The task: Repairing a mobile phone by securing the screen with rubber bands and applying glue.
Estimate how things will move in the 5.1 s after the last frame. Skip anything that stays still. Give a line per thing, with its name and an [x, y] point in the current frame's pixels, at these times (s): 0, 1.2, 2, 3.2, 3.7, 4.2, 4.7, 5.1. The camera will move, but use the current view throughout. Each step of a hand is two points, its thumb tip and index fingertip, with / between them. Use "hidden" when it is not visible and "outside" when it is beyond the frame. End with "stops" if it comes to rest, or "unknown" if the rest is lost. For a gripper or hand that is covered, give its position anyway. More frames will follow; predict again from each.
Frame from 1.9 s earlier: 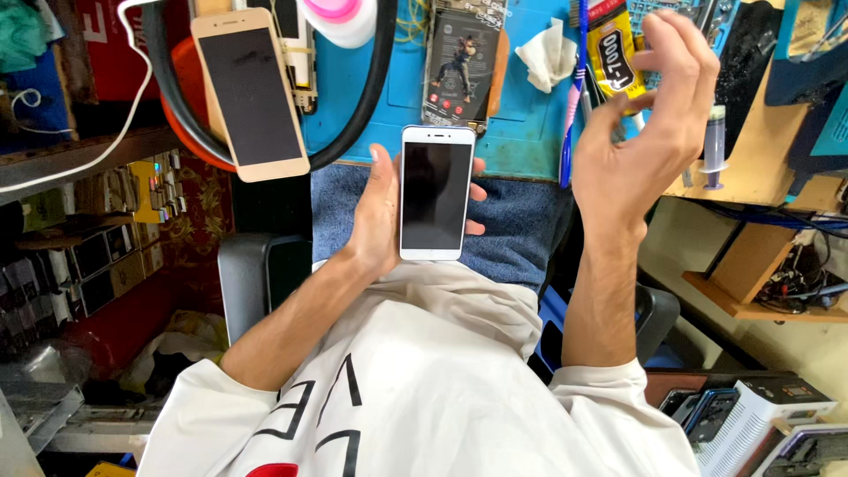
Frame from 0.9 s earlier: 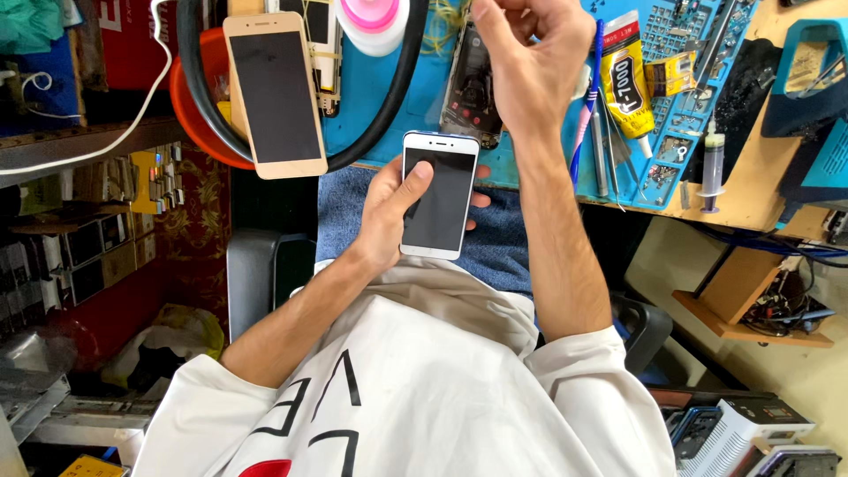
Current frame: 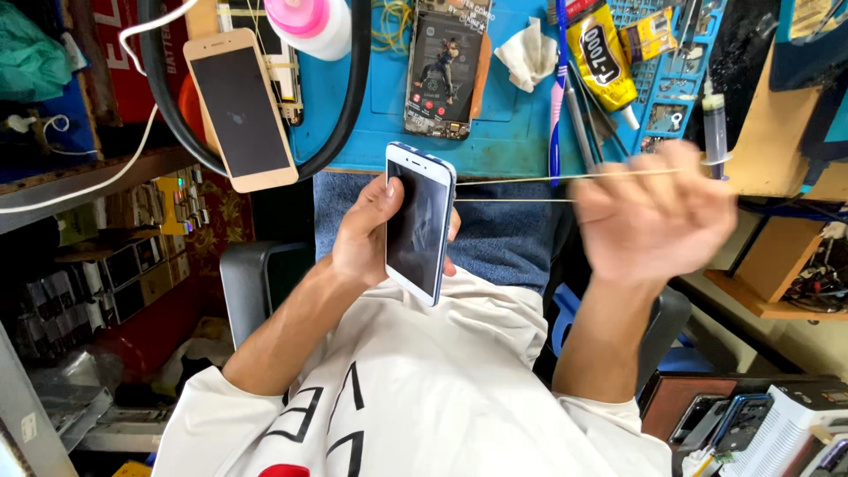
white smartphone: [419, 223] [445, 213] [426, 206] [391, 189] [432, 188] [442, 192] [420, 212] [433, 194]
yellow rubber band: [543, 187] [477, 201] [495, 170] [513, 177] [526, 173] [433, 207] [500, 182] [515, 186]
left hand: [406, 176]/[427, 195] [447, 222]/[452, 209] [409, 181]/[418, 158] [372, 161]/[384, 134] [415, 185]/[413, 167] [423, 194]/[430, 183] [391, 185]/[413, 160] [412, 197]/[410, 170]
right hand: [713, 190]/[697, 215] [451, 212]/[453, 193] [615, 182]/[681, 158] [723, 202]/[677, 225] [608, 164]/[516, 72] [409, 224]/[471, 189] [671, 190]/[650, 218] [585, 185]/[532, 86]

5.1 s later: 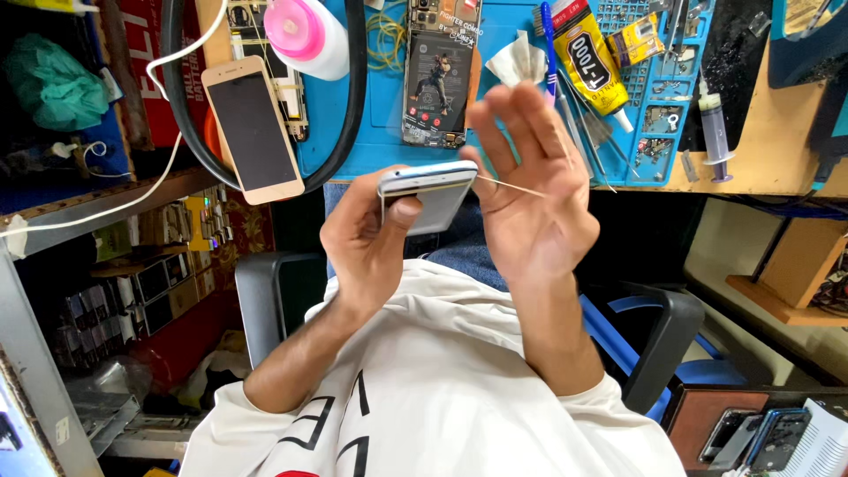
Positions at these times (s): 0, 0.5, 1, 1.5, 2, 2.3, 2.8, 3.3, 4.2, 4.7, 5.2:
white smartphone: [429, 196] [447, 212] [443, 273] [432, 246] [421, 246] [409, 235] [388, 230] [395, 227] [424, 221] [450, 222] [456, 205]
yellow rubber band: [506, 186] [433, 211] [468, 270] [451, 224] [438, 209] [416, 193] [382, 184] [388, 185] [413, 177] [461, 191] [456, 178]
yellow rubber band: hidden hidden hidden hidden hidden hidden hidden [397, 103] [455, 185] [570, 180] [493, 190]
left hand: [408, 199]/[407, 174] [432, 213]/[425, 211] [459, 273]/[445, 151] [443, 227]/[424, 156] [427, 210]/[410, 184] [400, 199]/[388, 180] [366, 204]/[362, 183] [372, 204]/[375, 183] [403, 191]/[421, 178] [440, 200]/[446, 183] [442, 220]/[454, 198]
right hand: [570, 180]/[522, 91] [428, 223]/[438, 195] [442, 213]/[448, 242] [493, 168]/[473, 172] [466, 226]/[454, 206] [447, 194]/[425, 166] [402, 64]/[401, 41] [400, 65]/[407, 68] [472, 175]/[463, 188] [549, 196]/[557, 134] [467, 202]/[468, 191]

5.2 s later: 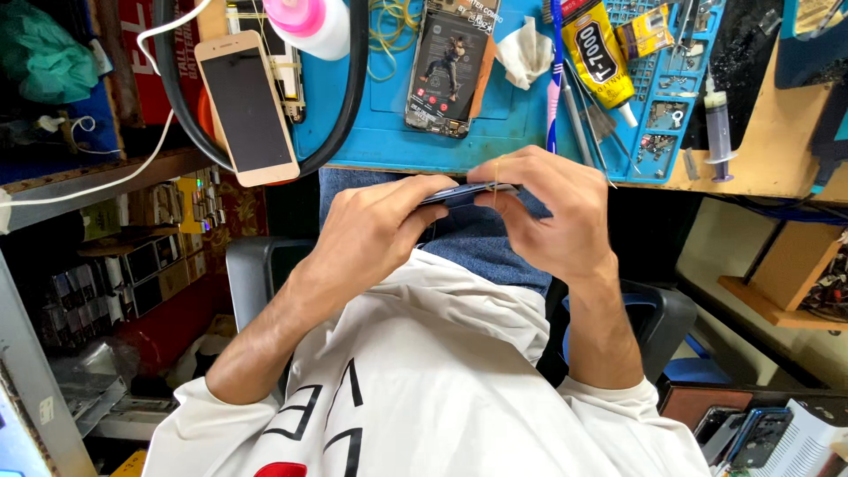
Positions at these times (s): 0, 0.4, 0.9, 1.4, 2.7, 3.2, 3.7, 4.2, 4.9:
white smartphone: [457, 193] [436, 172] [425, 166] [462, 189] [451, 180] [416, 160] [422, 161] [452, 201] [417, 178]
yellow rubber band: [458, 166] [455, 154] [419, 124] hidden hidden [430, 131] [415, 116] [421, 124] [430, 134]
yellow rubber band: [496, 179] [479, 190] [491, 161] [456, 194] [479, 201] [420, 194] [486, 163] [455, 198] [416, 169]
left hand: [442, 209]/[455, 186] [417, 186]/[418, 174] [406, 179]/[416, 148] [410, 191]/[437, 183] [413, 188]/[423, 179] [396, 168]/[394, 169] [406, 174]/[413, 146] [416, 203]/[423, 200] [390, 185]/[368, 155]
right hand: [468, 190]/[471, 179] [500, 172]/[524, 212] [607, 158]/[617, 74] [436, 230]/[456, 177] [478, 227]/[445, 159] [436, 237]/[454, 253] [559, 164]/[608, 91] [429, 262]/[440, 179] [494, 157]/[506, 142]

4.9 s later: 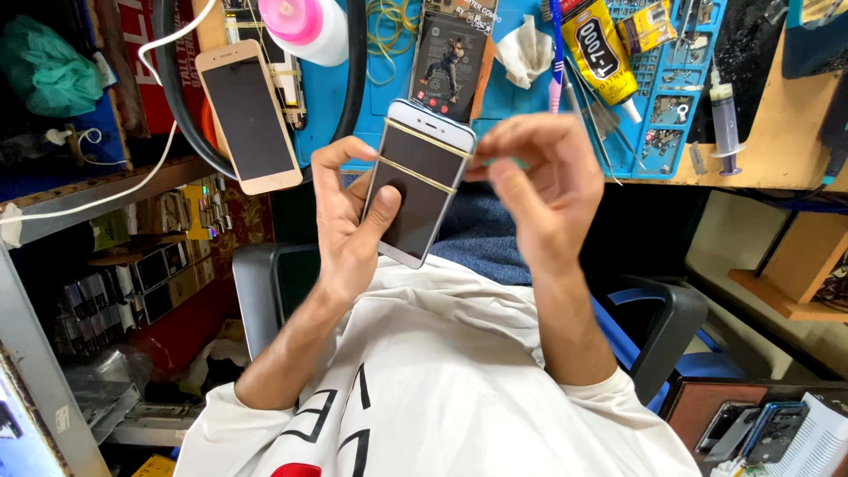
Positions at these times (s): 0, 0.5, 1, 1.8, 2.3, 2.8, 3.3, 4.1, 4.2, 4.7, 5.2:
white smartphone: [416, 183] [403, 184] [366, 181] [401, 169] [408, 177] [432, 180] [471, 183] [450, 159] [457, 162] [413, 153] [435, 167]
yellow rubber band: [428, 138] [408, 140] [361, 142] [395, 123] [396, 123] [367, 186] hidden hidden hidden [402, 213] [434, 214]
yellow rubber band: [415, 174] [403, 174] [365, 173] [400, 163] [406, 167] [408, 181] hidden hidden hidden [410, 191] [442, 197]
yellow rubber band: hidden hidden hidden [441, 129] [506, 180] [489, 176] [471, 171] [549, 165] [524, 190] [441, 172] [504, 144]
left hand: [389, 190]/[366, 161] [381, 186]/[355, 163] [350, 188]/[339, 161] [381, 168]/[398, 149] [391, 179]/[403, 157] [420, 204]/[390, 157] [449, 188]/[445, 178] [430, 178]/[431, 145] [427, 172]/[442, 152] [401, 143]/[396, 127] [418, 168]/[419, 144]
right hand: [493, 159]/[505, 144] [436, 181]/[443, 185] [399, 5]/[378, 3] [442, 127]/[446, 131] [650, 204]/[647, 194] [473, 176]/[499, 137] [461, 186]/[465, 161] [639, 166]/[543, 57] [561, 209]/[507, 115] [476, 216]/[486, 240] [620, 127]/[603, 38]

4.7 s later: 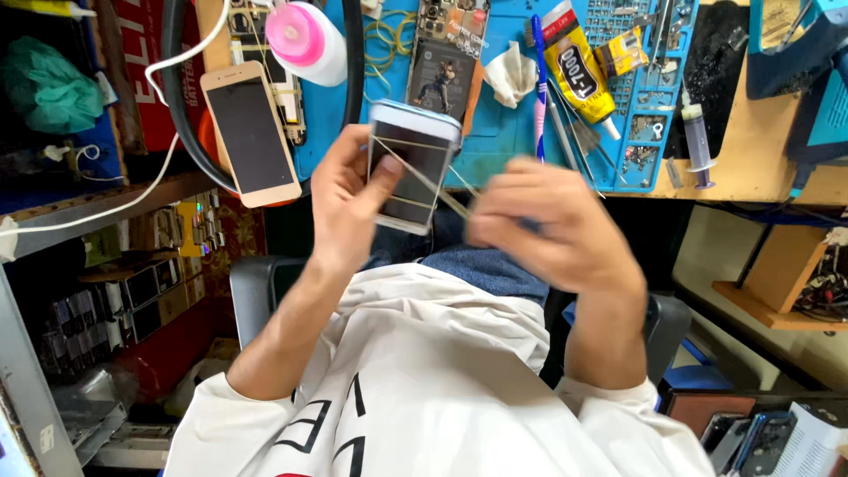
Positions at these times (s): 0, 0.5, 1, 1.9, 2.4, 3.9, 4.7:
white smartphone: [411, 167] [432, 179] [459, 172] [449, 171] [473, 188] [439, 206] [393, 200]
yellow rubber band: [400, 223] [430, 223] [436, 219] [446, 212] hidden [419, 258] [392, 250]
yellow rubber band: [408, 201] [438, 207] [443, 203] [451, 196] hidden [432, 237] [394, 227]
yellow rubber band: [437, 183] [495, 159] [441, 176] [497, 153] [455, 177] [459, 168] [391, 159]
left hand: [400, 157]/[395, 143] [416, 180]/[417, 158] [426, 182]/[440, 165] [432, 165]/[430, 137] [434, 187]/[454, 180] [439, 187]/[430, 146] [377, 182]/[378, 165]
right hand: [470, 223]/[479, 247] [599, 143]/[582, 65] [416, 201]/[466, 148] [555, 142]/[548, 82] [444, 192]/[452, 171] [491, 185]/[479, 166] [382, 52]/[392, 75]

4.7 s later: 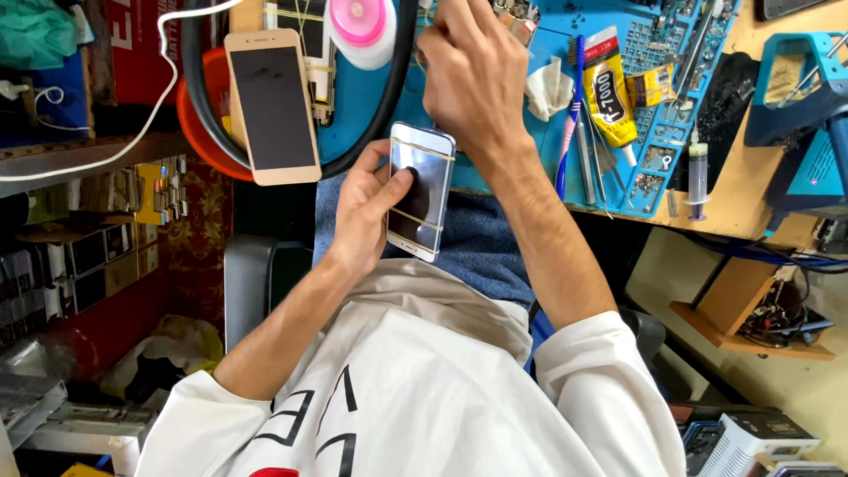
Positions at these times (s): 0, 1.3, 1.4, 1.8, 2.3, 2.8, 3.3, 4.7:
white smartphone: [419, 191] [452, 194] [482, 205] [496, 201] [473, 144] [505, 152] [499, 175] [479, 184]
yellow rubber band: [412, 242] [428, 246] [447, 249] [456, 239] [469, 224] [483, 208] hidden hidden
yellow rubber band: [416, 219] [438, 227] [462, 236] [461, 212] [459, 180] [498, 192] hidden hidden
yellow rubber band: [423, 148] [465, 162] [500, 182] [495, 157] [488, 125] [518, 125] hidden hidden
yellow rubber band: hidden [542, 197] [585, 195] [557, 200] [511, 166] [563, 179] [496, 182] [474, 192]
left hand: [408, 171]/[406, 152] [439, 175]/[446, 158] [479, 199]/[485, 174] [476, 221]/[490, 170] [446, 154]/[453, 150] [482, 166]/[482, 160] [470, 186]/[480, 168] [467, 188]/[474, 167]
right hand: [437, 36]/[442, 62] [620, 213]/[618, 188] [558, 208]/[558, 163] [511, 198]/[520, 180] [539, 166]/[555, 208] [667, 193]/[611, 93] [466, 185]/[526, 158] [446, 182]/[500, 169]

